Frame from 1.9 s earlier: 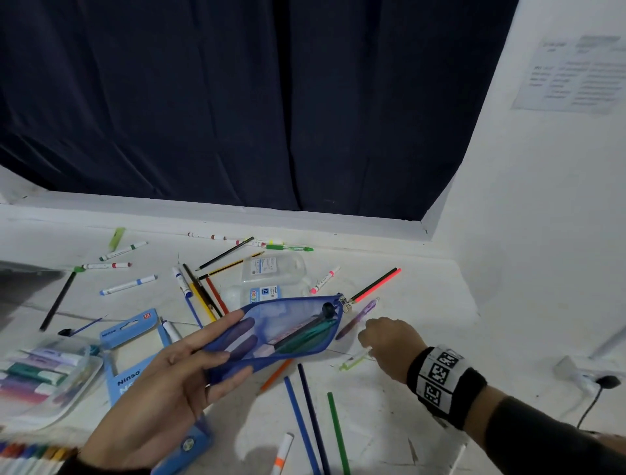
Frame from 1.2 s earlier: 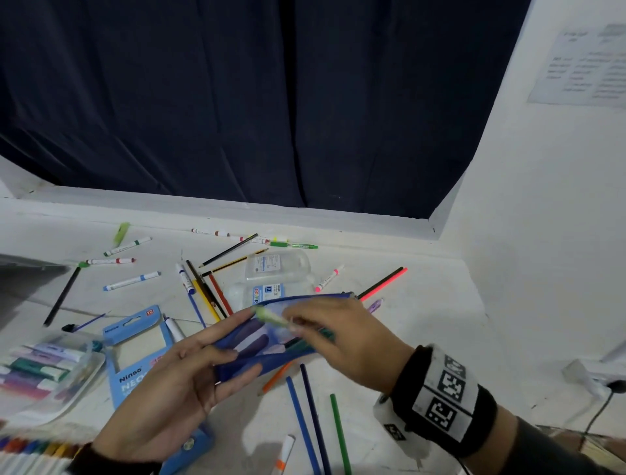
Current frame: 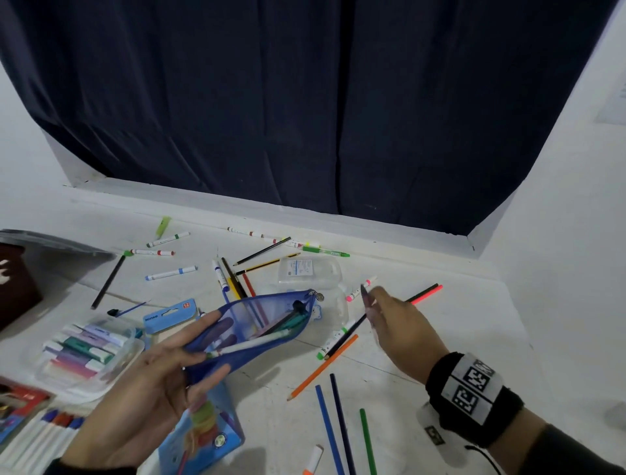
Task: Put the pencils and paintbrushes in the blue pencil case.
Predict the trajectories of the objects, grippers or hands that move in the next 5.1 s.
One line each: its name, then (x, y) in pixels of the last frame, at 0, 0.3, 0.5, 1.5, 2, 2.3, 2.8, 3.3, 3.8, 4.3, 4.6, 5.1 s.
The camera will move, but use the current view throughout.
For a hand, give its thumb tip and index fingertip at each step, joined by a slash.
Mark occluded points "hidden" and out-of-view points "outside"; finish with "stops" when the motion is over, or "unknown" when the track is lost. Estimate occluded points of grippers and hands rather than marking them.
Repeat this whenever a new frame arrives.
blue mesh pencil case: (252, 331) (264, 355) (251, 367) (94, 270) (86, 250) (89, 246) (127, 258) (162, 261) (169, 237) (188, 248) (180, 256) (156, 262)
white and light green pen: (252, 343) (268, 370) (264, 379) (89, 282) (79, 261) (83, 255) (131, 265) (163, 272) (164, 248) (182, 257) (175, 266) (152, 272)
purple pen: (368, 304) hidden (199, 375) outside outside outside hidden hidden hidden hidden hidden hidden
yellow and black striped pencil: (266, 263) (266, 263) (266, 263) (266, 263) (284, 259) (262, 248) (201, 217) (201, 274) (200, 252) (213, 262) (206, 270) (189, 273)
green pen: (325, 252) (325, 252) (325, 252) (325, 252) (325, 252) (325, 252) (325, 252) (325, 252) (325, 252) (325, 252) (308, 257) (237, 194)
left hand: (212, 361)/(225, 314) (227, 382)/(247, 336) (222, 389)/(247, 342) (24, 295)/(79, 257) (28, 268)/(80, 243) (25, 260)/(90, 239) (98, 266)/(130, 240) (125, 272)/(158, 244) (125, 249)/(160, 227) (141, 262)/(176, 239) (133, 273)/(170, 249) (99, 283)/(148, 251)
right hand: (367, 307)/(367, 311) (308, 308)/(298, 312) (276, 341)/(260, 337) (244, 262)/(242, 263) (245, 272)/(241, 266) (234, 228)/(219, 215) (124, 214)/(115, 205) (213, 239)/(207, 241) (318, 244)/(316, 245) (317, 244)/(318, 245) (315, 250)/(312, 252) (232, 200)/(234, 199)

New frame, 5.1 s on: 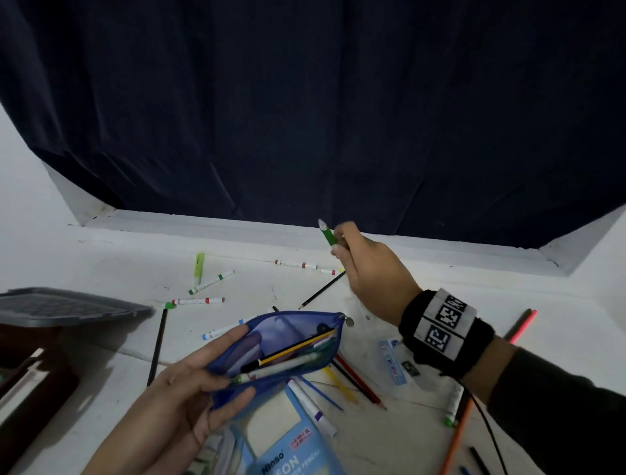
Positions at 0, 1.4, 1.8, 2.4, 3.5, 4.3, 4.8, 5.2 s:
blue mesh pencil case: (280, 351) outside outside outside outside outside outside outside
white and light green pen: (279, 367) outside hidden hidden hidden hidden hidden hidden
yellow and black striped pencil: (295, 347) outside outside outside hidden hidden hidden hidden
green pen: (331, 236) outside hidden hidden hidden hidden hidden hidden
left hand: (230, 406)/(252, 330) outside outside outside outside outside outside outside
right hand: (336, 246)/(336, 245) outside outside outside outside outside outside outside

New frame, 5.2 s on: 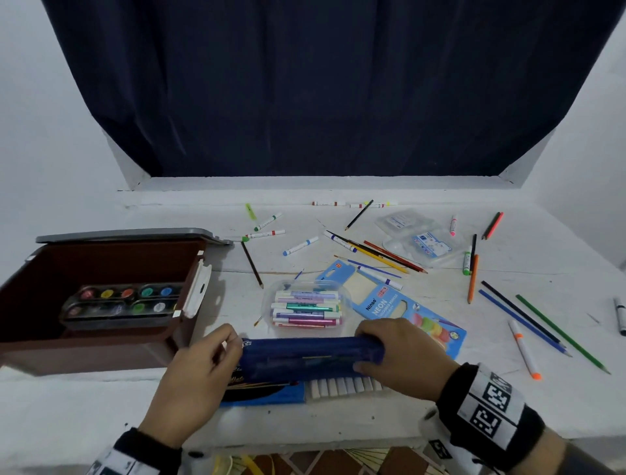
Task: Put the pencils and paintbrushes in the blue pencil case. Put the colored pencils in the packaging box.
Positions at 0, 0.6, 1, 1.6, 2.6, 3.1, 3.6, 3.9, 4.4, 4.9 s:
blue mesh pencil case: (308, 358) (296, 331) (254, 298) (139, 296) (143, 297) (130, 293) stops
blue colored pencil box: (391, 304) (391, 304) (391, 304) (391, 304) (391, 304) (391, 304) (391, 304) (389, 312) (393, 307) (410, 291)
left hand: (242, 338)/(234, 356) (228, 301)/(232, 324) (130, 278)/(148, 292) (29, 267)/(50, 262) (48, 288)/(61, 281) (120, 264)/(128, 260) (294, 292)/(295, 288) (286, 306)/(291, 300) (314, 291)/(322, 287) (402, 222)/(401, 222)
right hand: (353, 362)/(356, 348) (333, 332)/(330, 326) (283, 299)/(272, 289) (149, 280)/(121, 262) (139, 286)/(139, 277) (223, 269)/(216, 255) (390, 287)/(385, 281) (392, 285)/(383, 272) (386, 301)/(382, 279) (420, 260)/(417, 250)

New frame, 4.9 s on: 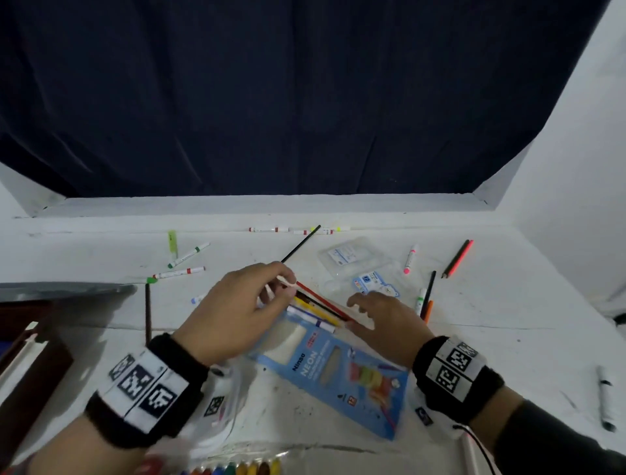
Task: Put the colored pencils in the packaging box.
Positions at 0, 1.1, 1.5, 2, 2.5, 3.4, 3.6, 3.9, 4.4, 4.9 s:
blue colored pencil box: (328, 364) (328, 364) (328, 364) (328, 364) (314, 358) (314, 341) stops
clear hinged plastic case: (360, 269) (366, 211) (311, 217) (274, 378) (300, 443) (369, 424) (376, 427) (371, 441) stops
white marker with orange bands: (464, 426) (464, 426) (464, 426) (464, 426) (464, 426) (464, 426) (481, 460) (489, 437) (523, 393) (562, 345)
left hand: (295, 288)/(297, 286) (361, 212)/(359, 213) (276, 203)/(293, 200) (198, 368)/(232, 354) (224, 442)/(248, 396) (321, 446)/(308, 370) (336, 440)/(313, 377) (342, 432)/(308, 371) (425, 373)/(429, 341) (424, 312)/(419, 303)
right hand: (345, 320)/(347, 303) (420, 322)/(415, 303) (404, 324)/(405, 313) (387, 421)/(376, 390) (387, 397)/(369, 370) (462, 438)/(462, 409) (476, 445)/(461, 401) (475, 426)/(466, 381) (518, 382)/(506, 346) (564, 333)/(556, 305)

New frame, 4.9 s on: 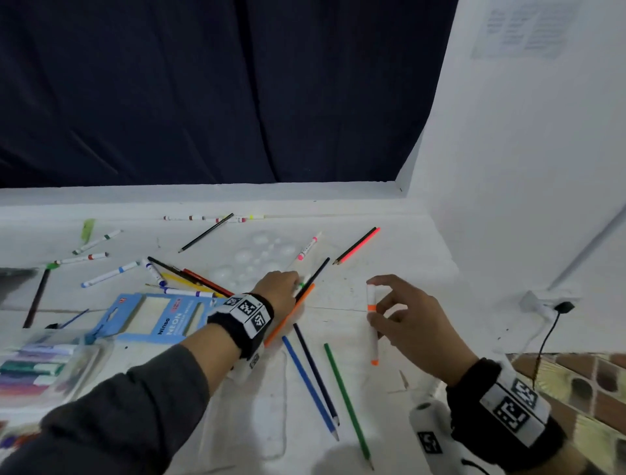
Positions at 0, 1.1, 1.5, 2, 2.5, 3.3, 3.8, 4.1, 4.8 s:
white marker with orange bands: (373, 325) (158, 394) (157, 423) (144, 422) (143, 424) (158, 422) (163, 420) stops
white marker with green bands: (298, 285) (126, 407) (133, 422) (133, 425) (141, 426) stops
left hand: (295, 296)/(295, 287) (127, 423)/(142, 361) (141, 434)/(157, 376) (138, 433)/(159, 369) (136, 452)/(163, 378) (132, 459)/(156, 386) (97, 288)/(106, 273) (128, 271)/(137, 263) (149, 276)/(153, 270)
right hand: (373, 314)/(365, 287) (184, 380)/(176, 348) (169, 405)/(175, 374) (150, 397)/(162, 371) (124, 448)/(159, 381) (129, 451)/(157, 387) (184, 305)/(175, 307) (197, 282)/(193, 286) (206, 294)/(211, 289)

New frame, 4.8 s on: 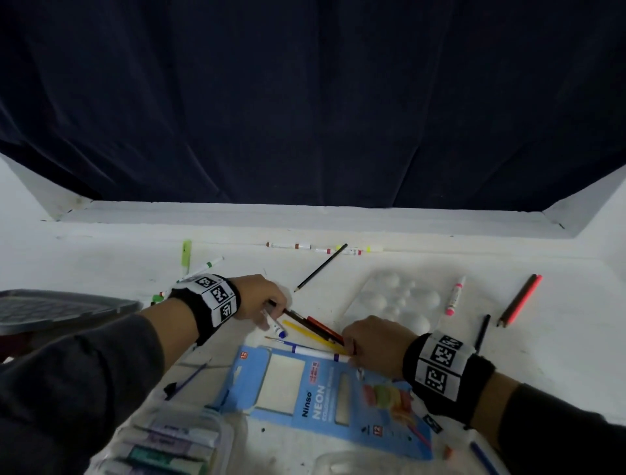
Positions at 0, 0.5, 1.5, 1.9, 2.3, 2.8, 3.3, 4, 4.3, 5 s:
white marker with dark blue bands: (275, 325) (318, 298) outside outside outside outside outside outside stops
white marker with purple bands: (321, 354) (354, 355) outside outside outside outside outside outside hidden hidden
left hand: (271, 326)/(274, 317) (306, 316)/(318, 308) outside outside outside outside outside outside outside outside/(617, 413)
right hand: (346, 359)/(353, 353) (389, 346)/(393, 344) outside outside outside outside outside outside outside outside

